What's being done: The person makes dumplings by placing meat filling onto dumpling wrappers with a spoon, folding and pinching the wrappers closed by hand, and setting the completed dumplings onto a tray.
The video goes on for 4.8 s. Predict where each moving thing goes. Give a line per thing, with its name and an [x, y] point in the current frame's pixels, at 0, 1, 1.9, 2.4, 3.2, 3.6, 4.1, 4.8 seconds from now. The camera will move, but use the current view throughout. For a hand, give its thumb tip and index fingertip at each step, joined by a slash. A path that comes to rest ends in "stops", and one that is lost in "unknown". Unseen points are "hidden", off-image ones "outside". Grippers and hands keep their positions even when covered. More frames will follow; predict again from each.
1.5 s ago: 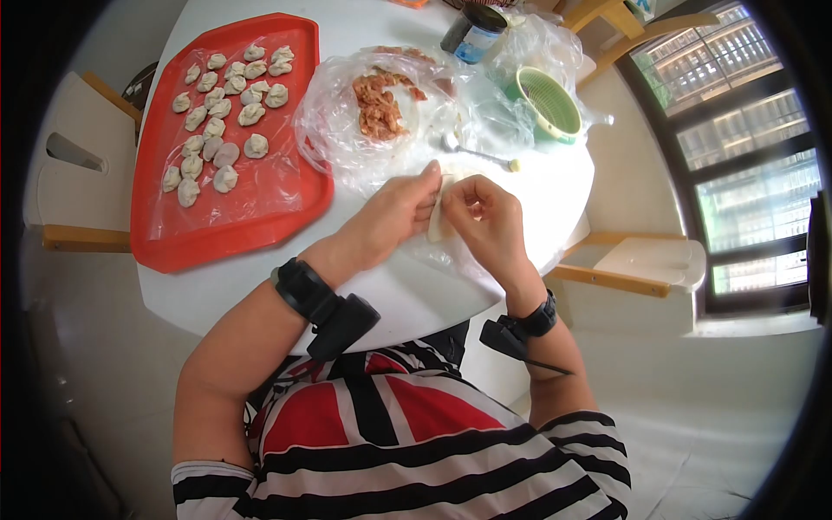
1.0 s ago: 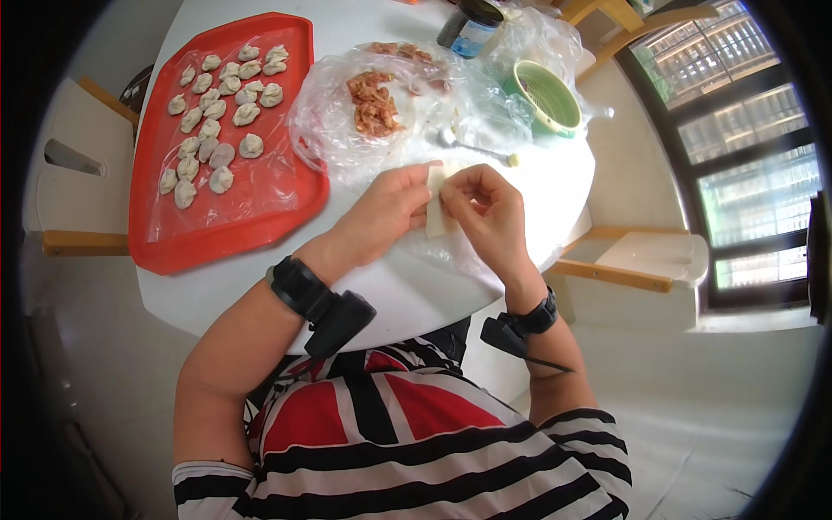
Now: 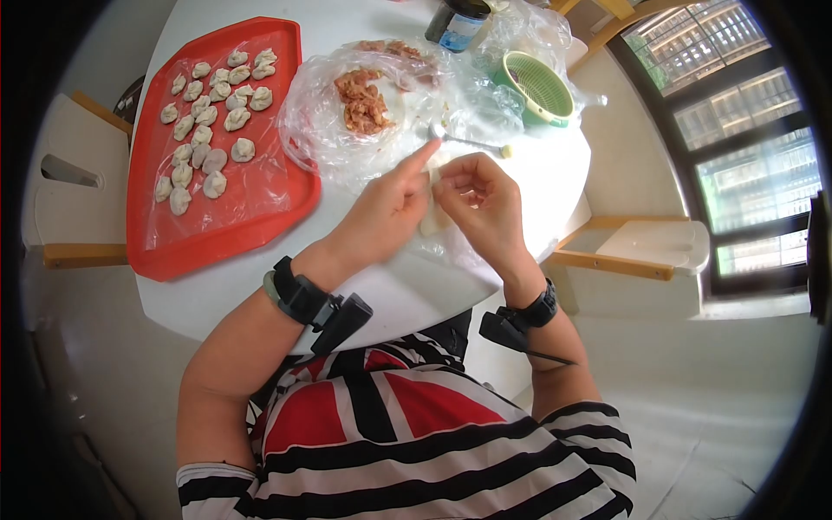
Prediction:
dumpling wrapper (folded into a dumpling): [433, 198] [433, 195] [442, 180] [439, 182] [432, 186] [433, 190] [434, 192] [447, 174]
left hand: [417, 196]/[434, 144] [423, 177]/[432, 147] [414, 142]/[434, 150] [428, 177]/[428, 155] [432, 173]/[432, 158] [434, 179]/[431, 159] [434, 182]/[433, 161] [436, 189]/[435, 168]
right hand: [440, 184]/[445, 171] [468, 169]/[470, 158] [475, 169]/[476, 160] [473, 173]/[475, 168] [461, 182]/[452, 171] [456, 185]/[452, 179] [454, 185]/[453, 169] [478, 167]/[476, 153]

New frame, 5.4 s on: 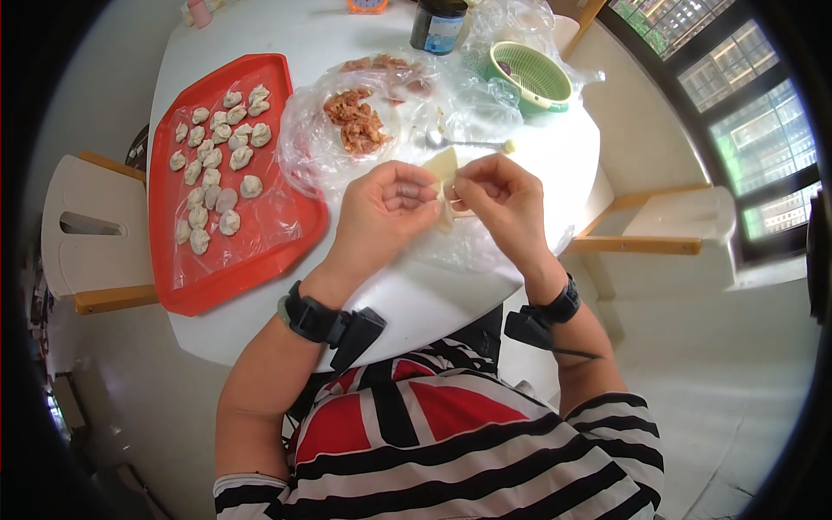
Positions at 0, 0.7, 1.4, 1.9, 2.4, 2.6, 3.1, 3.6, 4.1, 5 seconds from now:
dumpling wrapper (folded into a dumpling): [442, 182] [439, 203] [429, 195] [423, 199] [398, 185] [402, 182] [372, 157] [340, 152] [375, 176] [375, 174]
pale dumpling wrapper: hidden hidden [460, 194] [447, 193] [433, 193] [426, 193] [458, 195] [434, 227] [440, 236] [440, 236]
metal spoon with yellow tip: [469, 143] [469, 143] [469, 143] [469, 143] [469, 143] [469, 143] [469, 143] [469, 143] [478, 145] [411, 85]
left hand: [438, 206]/[431, 177] [440, 202]/[435, 171] [408, 179]/[413, 154] [408, 175]/[411, 152] [408, 166]/[427, 158] [385, 149]/[418, 145] [340, 135]/[371, 123] [311, 132]/[335, 119] [351, 151]/[376, 146] [349, 149]/[376, 144]
right hand: [465, 177]/[463, 173] [456, 198]/[450, 175] [495, 186]/[487, 174] [438, 190]/[453, 183] [416, 169]/[425, 169] [435, 172]/[442, 169] [490, 192]/[488, 186] [465, 204]/[460, 199] [506, 149]/[507, 143] [443, 95]/[433, 82]

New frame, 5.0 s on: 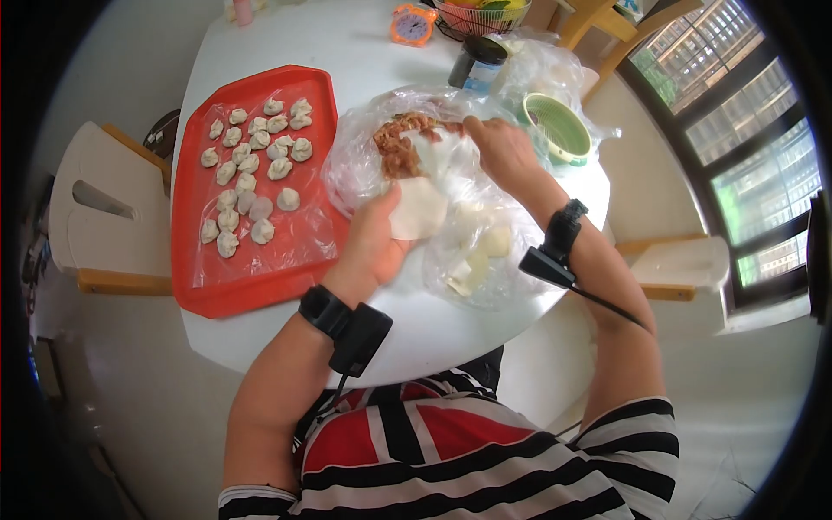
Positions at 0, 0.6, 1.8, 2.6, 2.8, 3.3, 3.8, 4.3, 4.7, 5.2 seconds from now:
metal spoon with yellow tip: [455, 127] [464, 138] [449, 185] [493, 153] [485, 160] [476, 185] [458, 186] [481, 178] [489, 193] [498, 198]
portion of meat filling: [432, 135] [437, 144] [404, 202] [401, 203] [399, 202] [400, 203] stops
left hand: [396, 181]/[419, 179] [390, 178]/[414, 175] [384, 173]/[415, 169] [387, 167]/[411, 165] [384, 168]/[409, 166] [385, 168]/[410, 167] [385, 166]/[418, 164] [379, 160]/[411, 156] [382, 161]/[414, 157] [384, 164]/[415, 164]
right hand: [483, 142]/[476, 129] [495, 150]/[483, 134] [489, 191]/[488, 189] [507, 150]/[510, 151] [501, 156]/[503, 159] [495, 178]/[500, 185] [489, 189]/[489, 192] [503, 191]/[504, 183] [509, 192]/[509, 184] [420, 232]/[415, 214]

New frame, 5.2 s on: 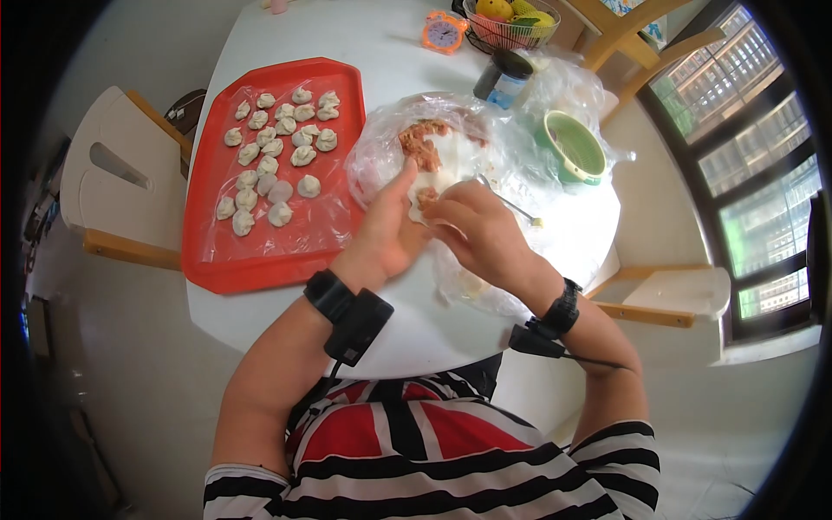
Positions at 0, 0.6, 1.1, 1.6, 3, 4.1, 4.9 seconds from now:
dumpling wrapper (folded into a dumpling): [428, 195] [439, 183] [441, 184] [431, 183] [429, 174] [439, 183] [430, 184]
left hand: [410, 161]/[439, 165] [437, 170]/[453, 167] [427, 172]/[442, 166] [424, 168]/[438, 163] [420, 163]/[430, 155] [435, 186]/[437, 163] [433, 176]/[431, 163]
right hand: [437, 230]/[435, 211] [464, 178]/[470, 178] [466, 171]/[466, 171] [455, 203]/[461, 185] [450, 171]/[454, 168] [442, 185]/[444, 175] [445, 188]/[446, 167]

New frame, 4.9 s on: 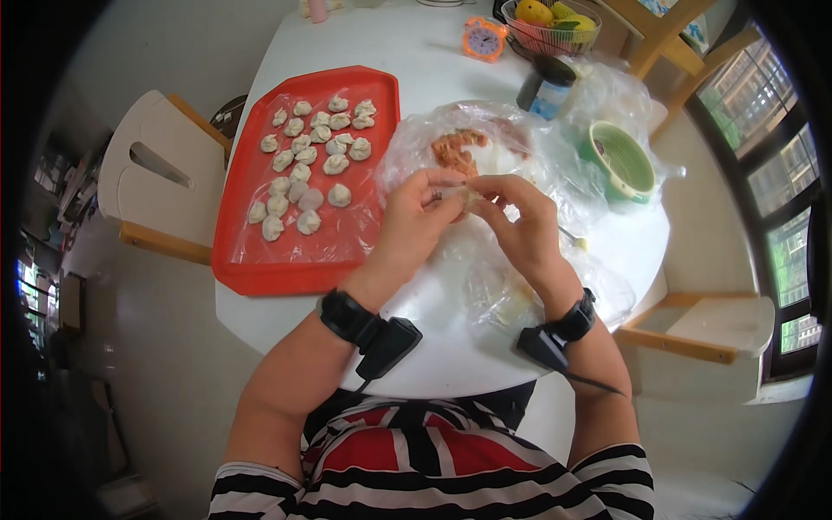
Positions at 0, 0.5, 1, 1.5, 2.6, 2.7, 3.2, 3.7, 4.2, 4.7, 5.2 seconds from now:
left hand: [462, 190]/[462, 175] [458, 196]/[467, 188] [457, 192]/[471, 180] [460, 195]/[473, 191] [468, 206]/[472, 184] [472, 209]/[478, 188] [462, 199]/[466, 177] [465, 203]/[464, 176] [463, 194]/[456, 172] [465, 202]/[468, 177] [472, 213]/[461, 178]
right hand: [474, 202]/[475, 180] [483, 214]/[478, 194] [489, 213]/[474, 197] [491, 217]/[479, 207] [486, 194]/[492, 184] [489, 196]/[497, 186] [480, 188]/[477, 183] [475, 198]/[480, 192] [483, 190]/[480, 188] [480, 196]/[486, 187] [487, 194]/[494, 189]

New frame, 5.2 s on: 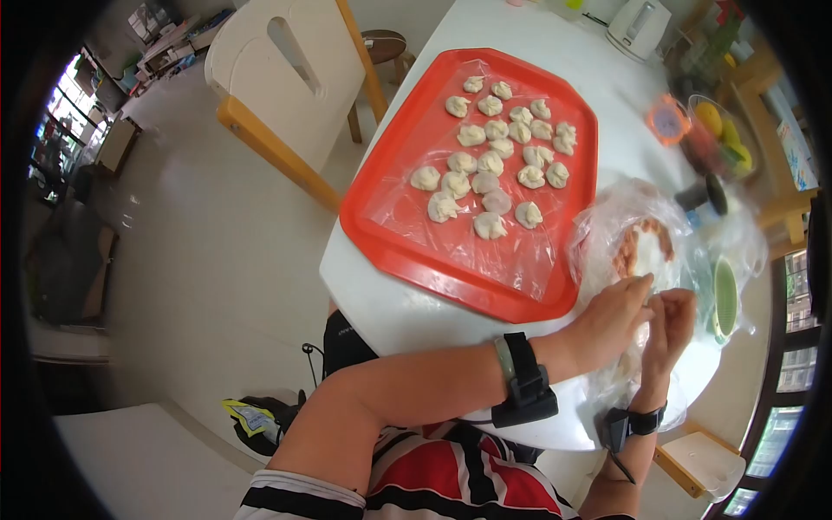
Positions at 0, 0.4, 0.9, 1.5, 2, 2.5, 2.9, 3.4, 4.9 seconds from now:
dumpling wrapper (folded into a dumpling): [649, 299] [648, 290] [658, 302] [583, 149] [461, 115] [466, 126] [469, 135] hidden hidden
left hand: [643, 308]/[648, 272] [638, 303]/[642, 278] [642, 308]/[652, 282] [586, 145]/[580, 121] [471, 106]/[470, 96] [495, 169]/[510, 145] [490, 207]/[515, 190] [495, 209]/[523, 186] [677, 207]/[668, 183]
right hand: [656, 296]/[663, 295] [658, 297]/[657, 290] [662, 299]/[659, 286] [673, 299]/[677, 291] [676, 300]/[680, 295] [667, 302]/[668, 300] [661, 302]/[662, 300] [659, 302]/[660, 300] [737, 329]/[725, 328]

